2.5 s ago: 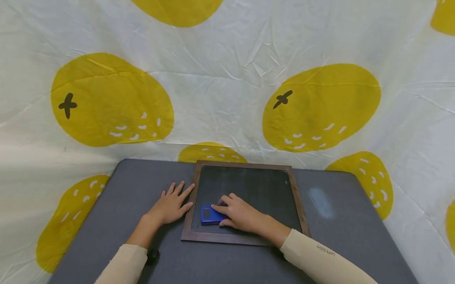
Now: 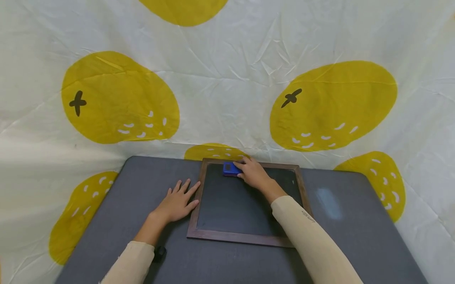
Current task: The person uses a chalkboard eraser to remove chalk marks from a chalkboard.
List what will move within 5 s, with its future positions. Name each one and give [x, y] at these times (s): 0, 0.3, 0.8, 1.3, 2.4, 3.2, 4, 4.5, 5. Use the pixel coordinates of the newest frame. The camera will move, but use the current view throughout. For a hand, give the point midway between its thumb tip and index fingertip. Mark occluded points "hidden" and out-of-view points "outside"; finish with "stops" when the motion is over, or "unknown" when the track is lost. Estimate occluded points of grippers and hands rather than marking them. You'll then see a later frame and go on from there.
blue chalkboard eraser: [233, 168] [234, 171] [231, 186] [226, 206] [257, 213] [286, 211] [288, 202] [314, 188] [331, 191]
right hand: [239, 169] [241, 172] [236, 188] [232, 207] [264, 215] [294, 214] [297, 204] [321, 191] [339, 193]

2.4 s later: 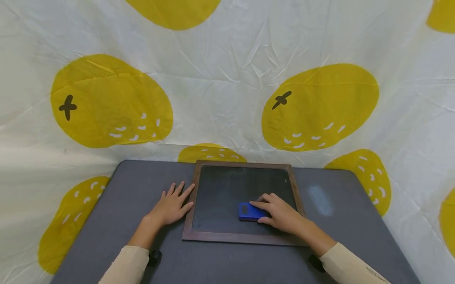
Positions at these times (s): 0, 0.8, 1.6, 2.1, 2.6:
blue chalkboard eraser: [252, 211] [279, 208] [281, 200] [305, 186] [323, 187]
right hand: [258, 213] [288, 211] [290, 201] [313, 188] [330, 189]

